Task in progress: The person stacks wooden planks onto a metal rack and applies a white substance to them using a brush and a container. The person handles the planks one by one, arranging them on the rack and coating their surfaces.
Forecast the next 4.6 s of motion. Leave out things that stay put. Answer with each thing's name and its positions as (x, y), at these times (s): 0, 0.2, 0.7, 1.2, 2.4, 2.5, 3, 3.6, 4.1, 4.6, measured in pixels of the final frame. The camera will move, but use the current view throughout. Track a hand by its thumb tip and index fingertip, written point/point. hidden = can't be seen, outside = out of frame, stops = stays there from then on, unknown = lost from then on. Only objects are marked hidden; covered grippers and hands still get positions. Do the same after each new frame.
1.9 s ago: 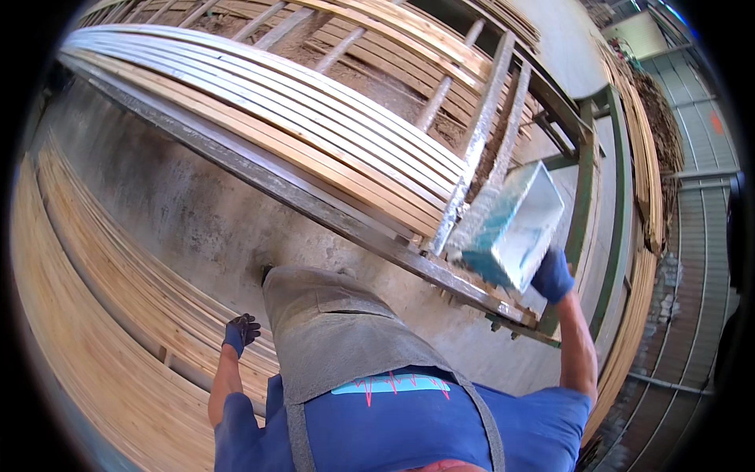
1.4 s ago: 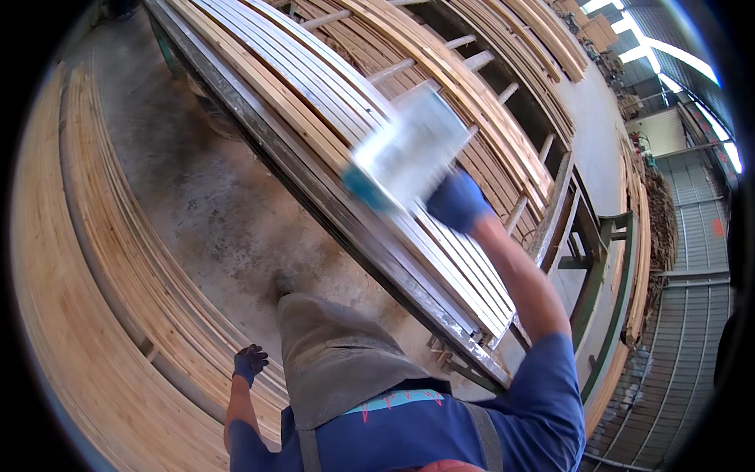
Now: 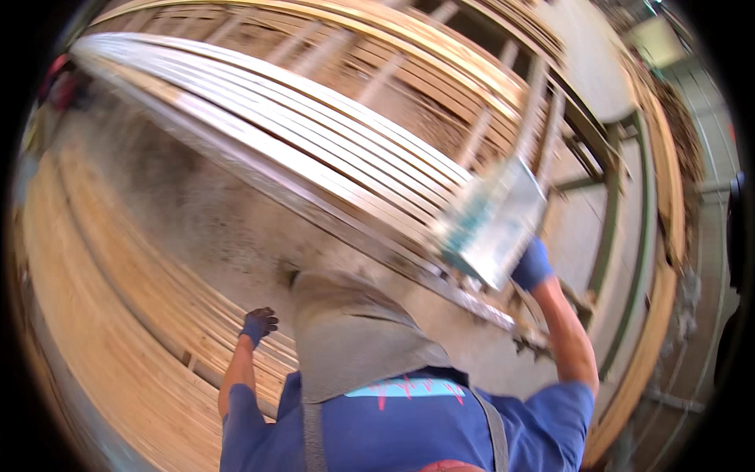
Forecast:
teal and white glue applicator box: (493, 224) (533, 257) (377, 77) (210, 22) (165, 19) (189, 21) (286, 75) (168, 55) (105, 41) (90, 40)
left hand: (268, 313)/(272, 311) (268, 314)/(275, 317) (242, 326)/(247, 326) (174, 270)/(178, 270) (122, 194)/(127, 196) (127, 193)/(131, 194) (142, 180)/(147, 184) (130, 173)/(135, 174) (98, 173)/(101, 174) (87, 189)/(91, 187)
right hand: (504, 250)/(498, 243) (538, 284)/(540, 272) (391, 104)/(391, 100) (209, 34)/(223, 34) (162, 27)/(169, 24) (185, 30)/(191, 28) (267, 100)/(282, 98) (162, 69)/(167, 64) (104, 47)/(110, 43) (91, 44)/(95, 42)

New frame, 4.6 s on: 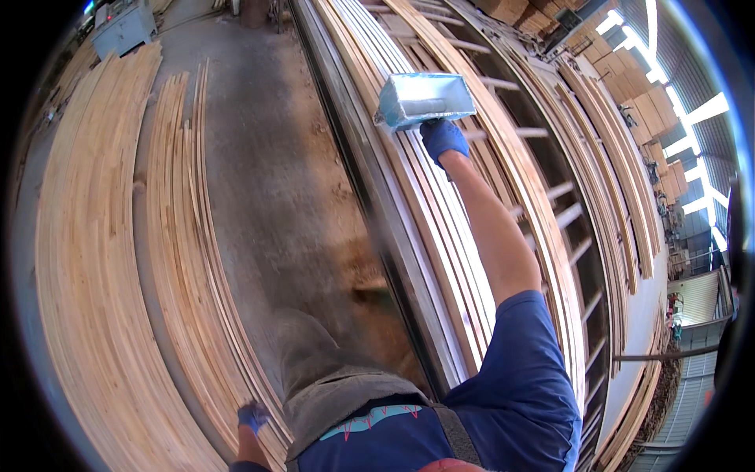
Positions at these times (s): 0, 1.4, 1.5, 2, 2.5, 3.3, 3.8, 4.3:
teal and white glue applicator box: (425, 100) outside outside (339, 4) (379, 98) (462, 217) (516, 393) outside
left hand: (252, 398)/(264, 402) (202, 119)/(205, 121) (191, 97)/(199, 98) (213, 82)/(216, 87) (215, 119)/(215, 122) (242, 169)/(240, 171) (292, 247)/(293, 249) (336, 329)/(335, 335)
right hand: (424, 125)/(428, 125) outside outside (334, 8)/(335, 9) (365, 110)/(364, 116) (461, 244)/(465, 251) (515, 415)/(517, 415) outside

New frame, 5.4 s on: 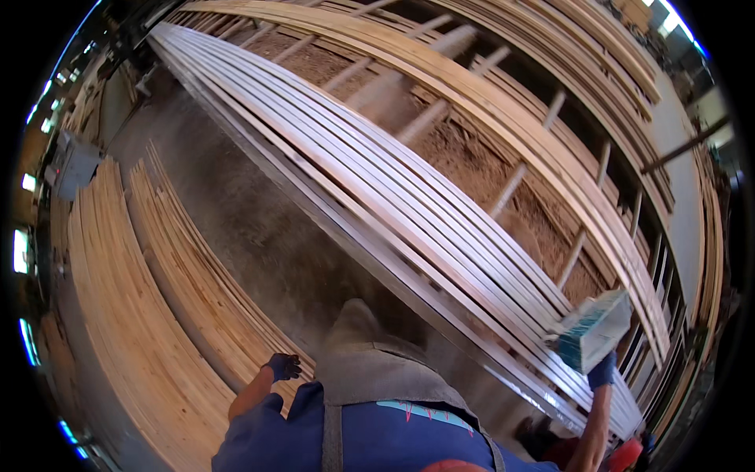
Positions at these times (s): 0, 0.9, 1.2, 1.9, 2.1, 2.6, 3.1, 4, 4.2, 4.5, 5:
teal and white glue applicator box: (592, 332) (250, 34) (229, 46) (176, 31) (170, 28) (155, 24) (147, 21) (159, 23) (156, 31) (153, 26) (145, 19)
left hand: (288, 353)/(295, 357) (213, 295)/(219, 295) (176, 258)/(180, 259) (156, 213)/(161, 214) (138, 176)/(142, 174) (131, 125)/(133, 126) (129, 133)/(132, 133) (128, 103)/(130, 105) (128, 105)/(130, 106) (127, 111)/(129, 112) (118, 110)/(120, 110)
right hand: (597, 351)/(595, 342) (248, 52)/(263, 52) (240, 60)/(244, 63) (175, 38)/(183, 36) (169, 34)/(176, 33) (153, 28)/(158, 27) (144, 25)/(148, 24) (160, 26)/(165, 24) (155, 37)/(159, 36) (154, 30)/(157, 28) (144, 23)/(148, 22)

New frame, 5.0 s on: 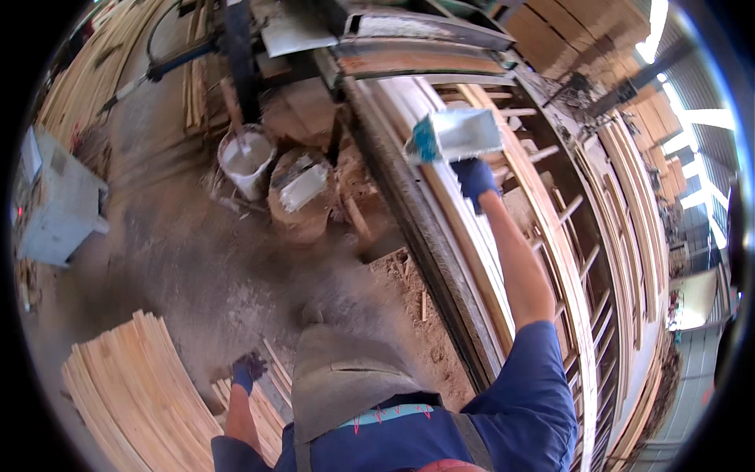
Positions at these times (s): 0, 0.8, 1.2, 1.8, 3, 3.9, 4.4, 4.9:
teal and white glue applicator box: (454, 136) (318, 179) (313, 188) stops
left hand: (250, 353)/(255, 352) (260, 381)/(268, 383) (245, 234)/(249, 236) (286, 186)/(282, 188) (342, 330)/(344, 322) (401, 384)/(394, 381) (406, 378)/(399, 378) (398, 383)/(392, 384)
right hand: (454, 164)/(456, 167) (320, 194)/(327, 193) (319, 205)/(326, 205) (326, 203)/(331, 201) outside outside outside outside

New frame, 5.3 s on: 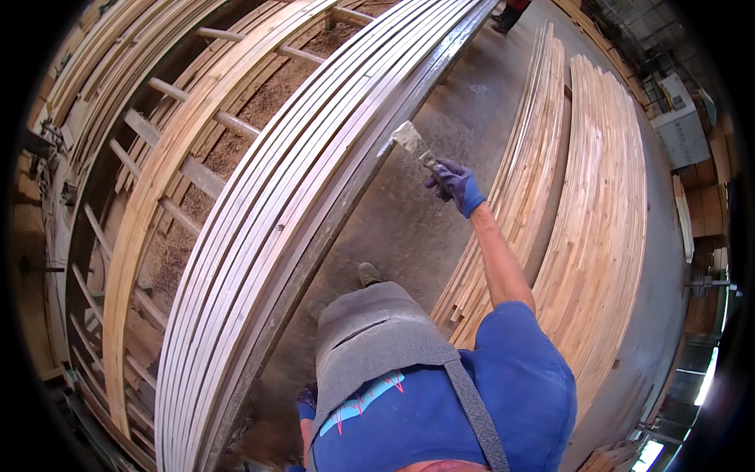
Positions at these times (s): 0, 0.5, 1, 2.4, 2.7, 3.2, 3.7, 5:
small glue-covered scraper: (416, 146) (414, 154) (409, 158) outside outside (234, 469) outside hidden
left hand: (312, 387)/(320, 384) (304, 387)/(311, 385) (306, 383)/(311, 381) (367, 446)/(365, 439) (386, 441)/(383, 437) (355, 471)/(354, 466) outside outside
right hand: (438, 168)/(431, 164) (428, 170)/(423, 167) (423, 178)/(419, 172) (255, 468)/(254, 464) outside (234, 467)/(232, 464) outside (163, 448)/(161, 444)

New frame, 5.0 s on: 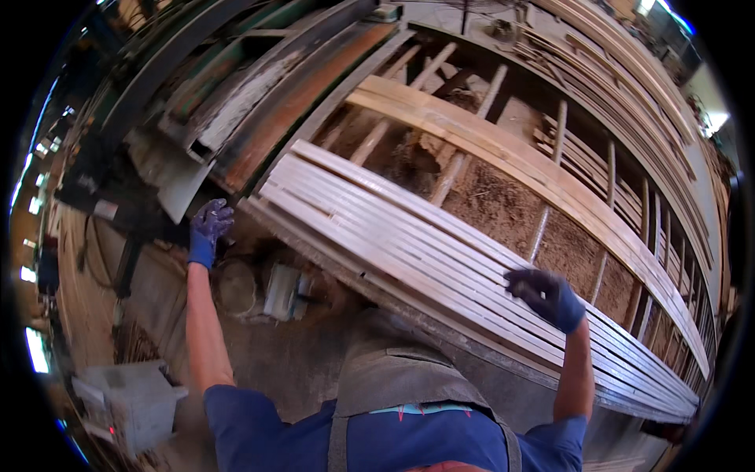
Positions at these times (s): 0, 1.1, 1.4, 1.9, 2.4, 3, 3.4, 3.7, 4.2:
long wooden plank with glued edge: (484, 244) (415, 218) (424, 233) (551, 196) (535, 180) stops
long wooden plank with glued edge: (479, 254) (479, 254) (415, 196) (547, 200) (531, 181) (486, 159) (478, 135) (494, 113) (500, 139)
long knotty wooden plank with glued edge: (474, 263) (474, 263) (410, 209) (539, 216) (521, 199) (477, 180) (473, 152) (489, 126) (491, 158)
long wooden plank with glued edge: (470, 273) (470, 273) (406, 218) (497, 251) (435, 273) stops
left hand: (215, 206)/(221, 201) (291, 147)/(289, 151) (305, 123)/(296, 134) (319, 105)/(332, 99) (307, 111)/(312, 104) (323, 99)/(335, 110) (347, 95)/(350, 94) (368, 76)/(366, 75) (339, 99)/(339, 102)
right hand: (520, 290)/(511, 277) (470, 214)/(464, 223) (471, 226)/(468, 241) (491, 220)/(493, 228) (500, 233)/(494, 243) (525, 229)/(515, 232) (536, 200)/(527, 200) (539, 169)/(533, 171) (531, 204)/(523, 204)

